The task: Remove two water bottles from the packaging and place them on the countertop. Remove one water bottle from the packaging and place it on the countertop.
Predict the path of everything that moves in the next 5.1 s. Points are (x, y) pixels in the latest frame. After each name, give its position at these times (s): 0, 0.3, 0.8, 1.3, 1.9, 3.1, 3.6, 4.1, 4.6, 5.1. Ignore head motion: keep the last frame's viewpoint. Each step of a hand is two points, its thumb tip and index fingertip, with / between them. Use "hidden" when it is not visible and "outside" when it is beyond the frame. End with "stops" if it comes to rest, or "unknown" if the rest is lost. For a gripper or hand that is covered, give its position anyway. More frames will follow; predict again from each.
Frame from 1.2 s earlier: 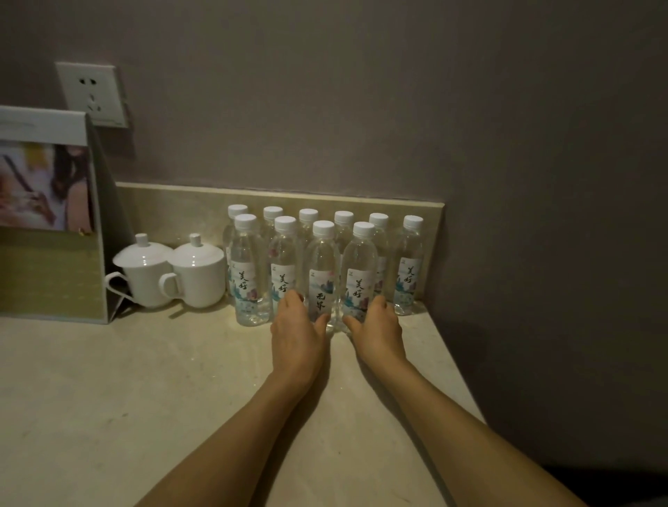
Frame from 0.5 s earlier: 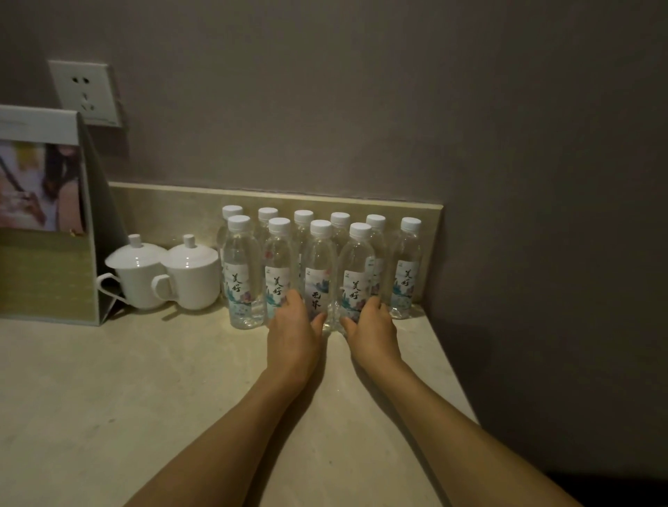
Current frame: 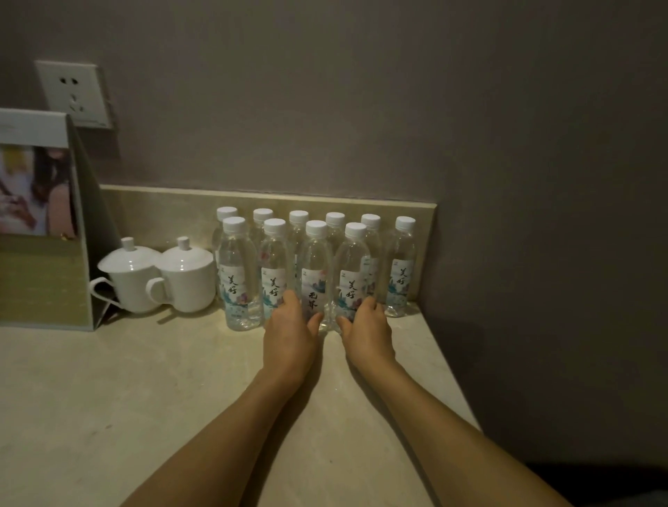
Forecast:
left hand: (322, 311)/(305, 304) (324, 306)/(307, 312) (377, 313)/(375, 332) (578, 345)/(573, 366) outside unknown
right hand: (338, 313)/(361, 302) (338, 314)/(363, 303) (400, 315)/(414, 308) (610, 359)/(604, 350) outside outside outside outside outside outside

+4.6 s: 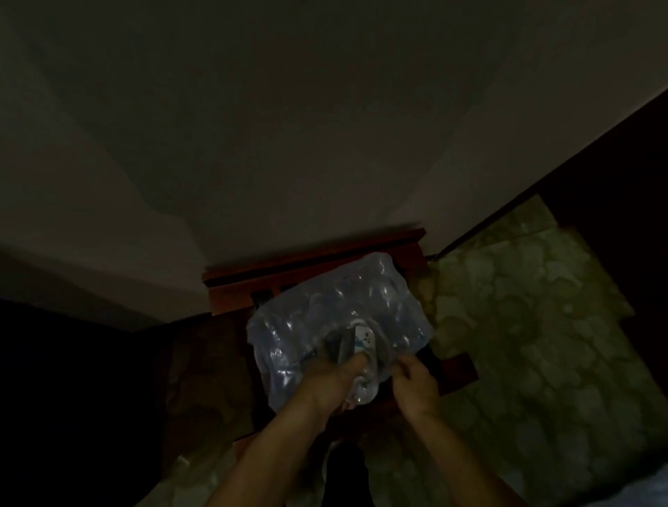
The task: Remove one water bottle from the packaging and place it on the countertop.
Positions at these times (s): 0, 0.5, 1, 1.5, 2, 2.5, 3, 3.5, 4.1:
clear water bottle with white cap: (360, 363) (350, 337) (12, 491) hidden hidden hidden hidden hidden hidden
clear plastic bottle packaging: (334, 329) (298, 361) (298, 361) (298, 361) (298, 361) (298, 361) hidden hidden hidden
left hand: (366, 355)/(363, 362) (355, 343)/(347, 345) outside unknown
right hand: (392, 363)/(383, 360) (345, 307)/(342, 315) (5, 503)/(75, 432) unknown

